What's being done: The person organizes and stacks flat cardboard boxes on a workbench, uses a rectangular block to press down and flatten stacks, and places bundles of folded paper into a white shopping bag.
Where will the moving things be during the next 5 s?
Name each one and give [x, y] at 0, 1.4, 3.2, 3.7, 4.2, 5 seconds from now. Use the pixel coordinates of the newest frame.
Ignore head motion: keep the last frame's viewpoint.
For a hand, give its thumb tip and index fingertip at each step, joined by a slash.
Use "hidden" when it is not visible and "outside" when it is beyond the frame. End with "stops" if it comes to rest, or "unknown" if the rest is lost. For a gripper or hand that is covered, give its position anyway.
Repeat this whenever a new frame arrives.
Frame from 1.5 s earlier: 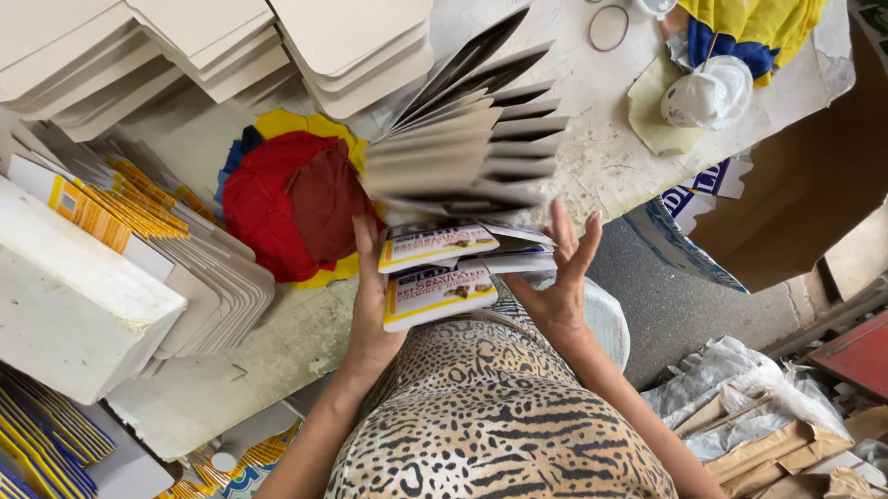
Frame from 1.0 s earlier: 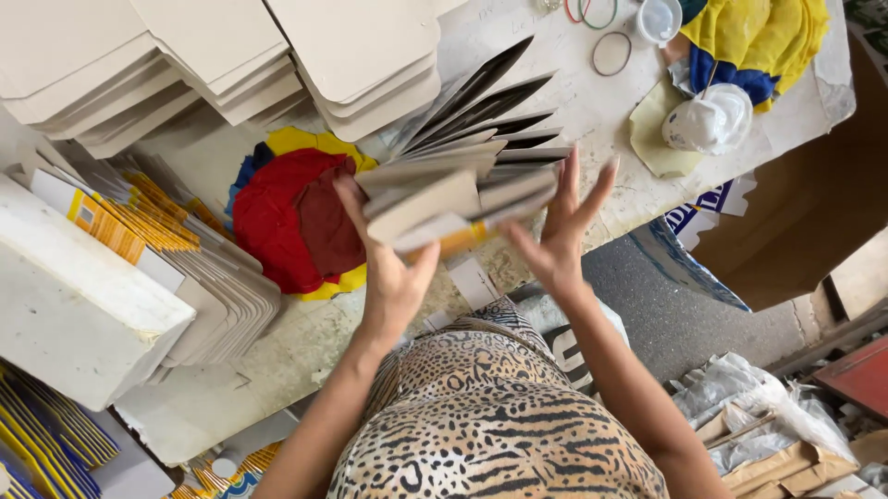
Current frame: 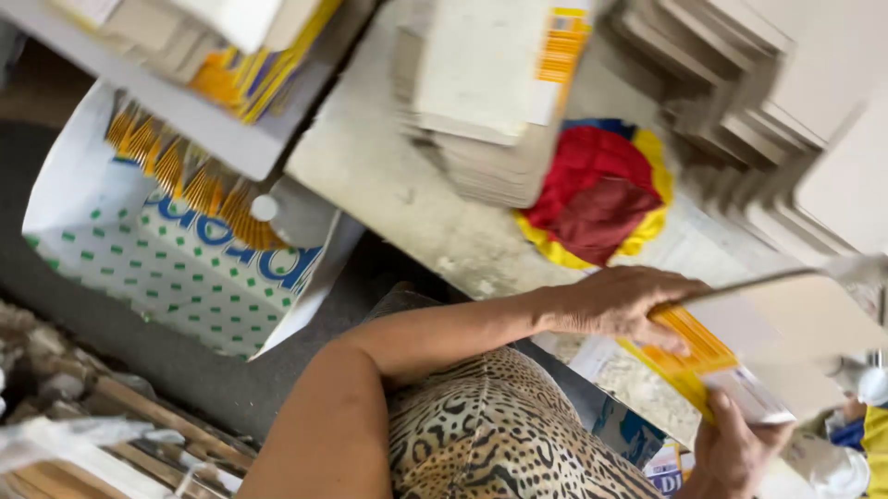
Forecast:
first bundle of flat yellow printed cartons: [749, 347] [230, 207] [179, 175] stops
translucent plastic jug with white cap: [284, 215] [284, 215] [76, 157] hidden hidden hidden
left hand: [681, 357]/[718, 303] [228, 225]/[209, 209] [35, 87]/outside outside outside outside
right hand: [716, 392]/[750, 379] [175, 209]/[163, 206] [100, 184]/[119, 147] outside outside outside

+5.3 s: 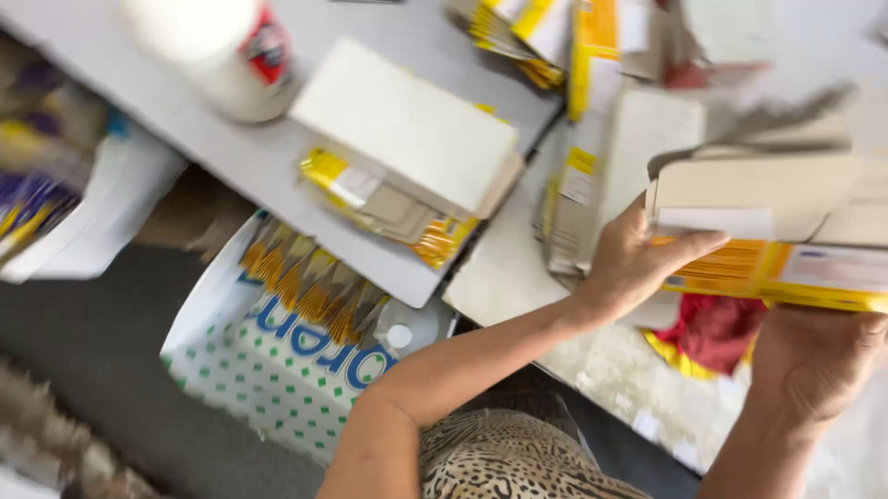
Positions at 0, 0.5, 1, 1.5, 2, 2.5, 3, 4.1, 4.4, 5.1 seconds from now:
second bundle of flat yellow printed cartons: [770, 222] [789, 386] [805, 382] [794, 385] [816, 378] [820, 377] [826, 377] [793, 378] [799, 371] [835, 351]
left hand: [722, 240]/[714, 211] [785, 380]/[801, 338] [779, 382]/[828, 321] [772, 387]/[819, 333] [793, 377]/[835, 321] [784, 379]/[819, 317] [786, 387]/[800, 321] [748, 397]/[757, 341] [764, 398]/[765, 340] [806, 391]/[831, 308]
right hand: [878, 307]/[865, 257] [783, 420]/outside [792, 427]/outside [774, 421]/outside [790, 417]/outside [779, 420]/outside [794, 431]/outside [779, 443]/outside [778, 441]/outside [787, 397]/outside

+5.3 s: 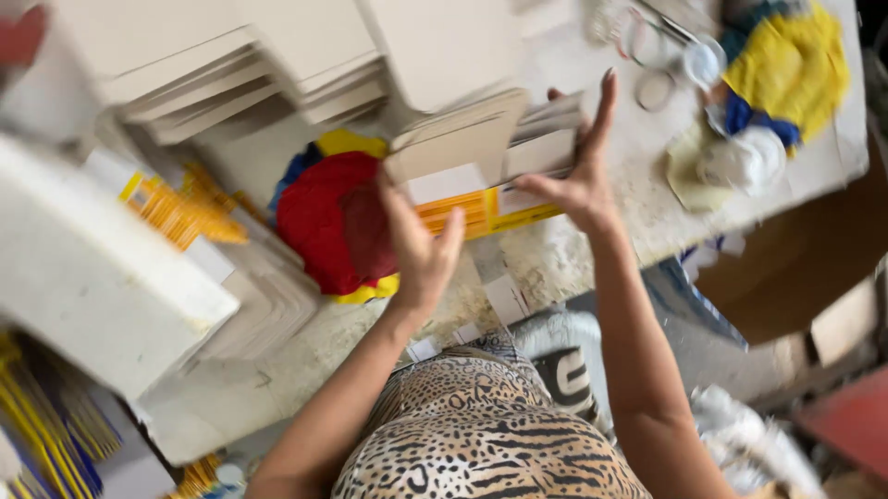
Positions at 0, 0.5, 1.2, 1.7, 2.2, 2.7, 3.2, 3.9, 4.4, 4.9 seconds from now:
second bundle of flat yellow printed cartons: [479, 166] [624, 275] [252, 459] outside outside [282, 483] [277, 439] [263, 451] [266, 453] [258, 442]
left hand: [457, 212]/[392, 158] [550, 303]/[533, 274] outside outside outside outside [271, 470]/[257, 482] [286, 464]/[264, 478] [277, 479]/[288, 442] [244, 491]/[261, 460]

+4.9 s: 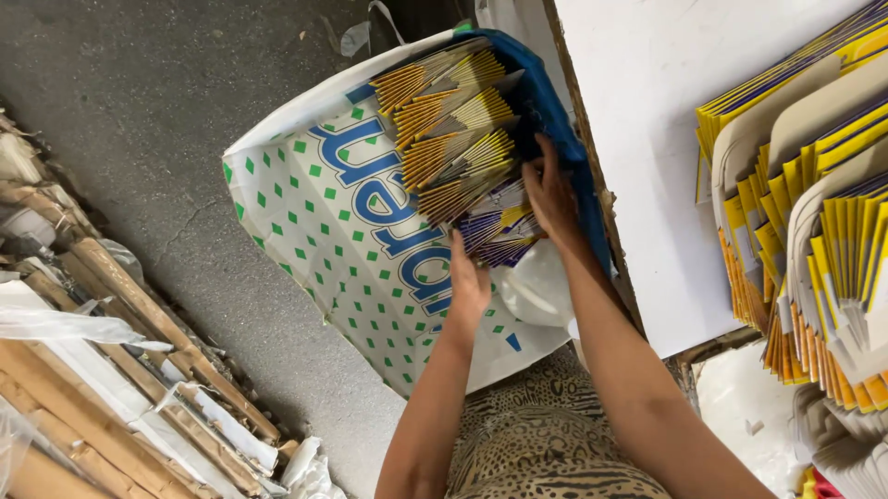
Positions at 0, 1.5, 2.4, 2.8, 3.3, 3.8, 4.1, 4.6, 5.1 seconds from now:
second bundle of flat yellow printed cartons: [499, 229] [539, 198] hidden hidden hidden hidden hidden hidden hidden
translucent plastic jug with white cap: [538, 288] [612, 268] [605, 292] stops
left hand: [455, 233]/[460, 227] [525, 235]/[523, 192] outside outside outside outside outside outside outside
right hand: [520, 167]/[542, 132] [706, 367]/[729, 321] outside outside outside outside outside outside outside

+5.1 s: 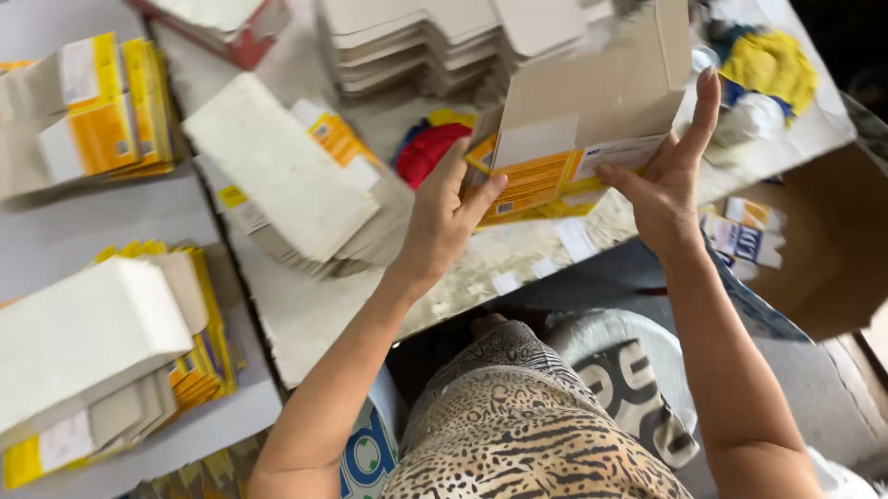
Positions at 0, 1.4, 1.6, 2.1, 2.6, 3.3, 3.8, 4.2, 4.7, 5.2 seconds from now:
third bundle of flat yellow printed cartons: [583, 132] [611, 169] [606, 177] [600, 160] [611, 152] [599, 166] [594, 173] [605, 161] [605, 160] [607, 170]
left hand: [503, 180]/[493, 143] [563, 165]/[559, 148] [570, 168]/[570, 158] [559, 163]/[538, 131] [576, 160]/[570, 132] [557, 191]/[552, 142] [554, 200]/[545, 165] [563, 178]/[570, 148] [557, 177]/[564, 156] [576, 198]/[549, 141]
right hand: [596, 170]/[699, 85] [610, 230]/[658, 177] [637, 227]/[754, 145] [627, 203]/[684, 129] [636, 201]/[684, 124] [620, 204]/[680, 137] [630, 214]/[680, 160] [627, 209]/[684, 155] [625, 217]/[687, 160] [627, 222]/[682, 163]

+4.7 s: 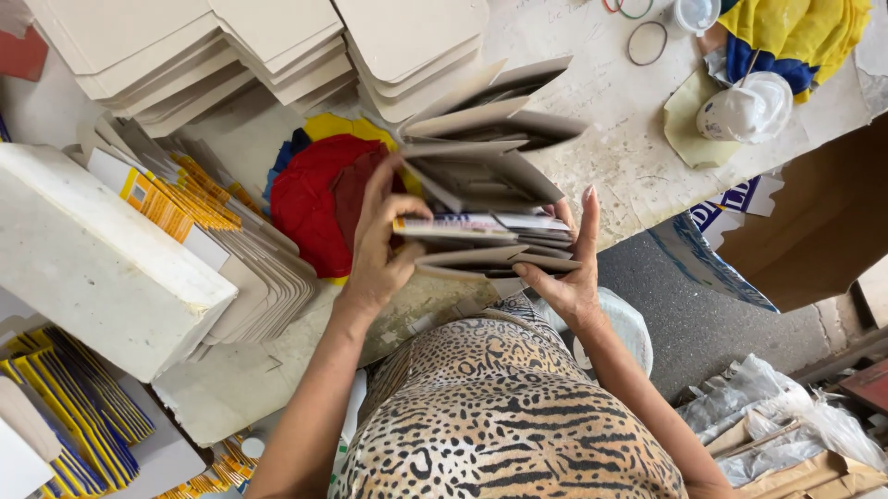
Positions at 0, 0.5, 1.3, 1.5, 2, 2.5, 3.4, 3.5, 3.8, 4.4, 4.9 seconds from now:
third bundle of flat yellow printed cartons: [486, 208] [483, 228] [488, 229] [488, 231] [491, 230] [482, 231] [480, 205] [474, 205] [478, 194] [427, 166] [539, 202]
left hand: [423, 239]/[424, 219] [437, 276]/[400, 205] [431, 292]/[400, 234] [445, 293]/[409, 224] [428, 295]/[415, 247] [424, 313]/[404, 253] [383, 298]/[395, 231] [376, 321]/[404, 231] [414, 342]/[380, 228] [416, 193]/[366, 182] [475, 247]/[428, 204]
right hand: [517, 270]/[597, 195] [514, 283]/[588, 202] [525, 304]/[602, 231] [520, 301]/[594, 226] [527, 308]/[598, 224] [524, 311]/[594, 230] [554, 324]/[601, 223] [552, 320]/[589, 223] [553, 315]/[605, 210] [535, 67]/[546, 8] [560, 239]/[596, 195]

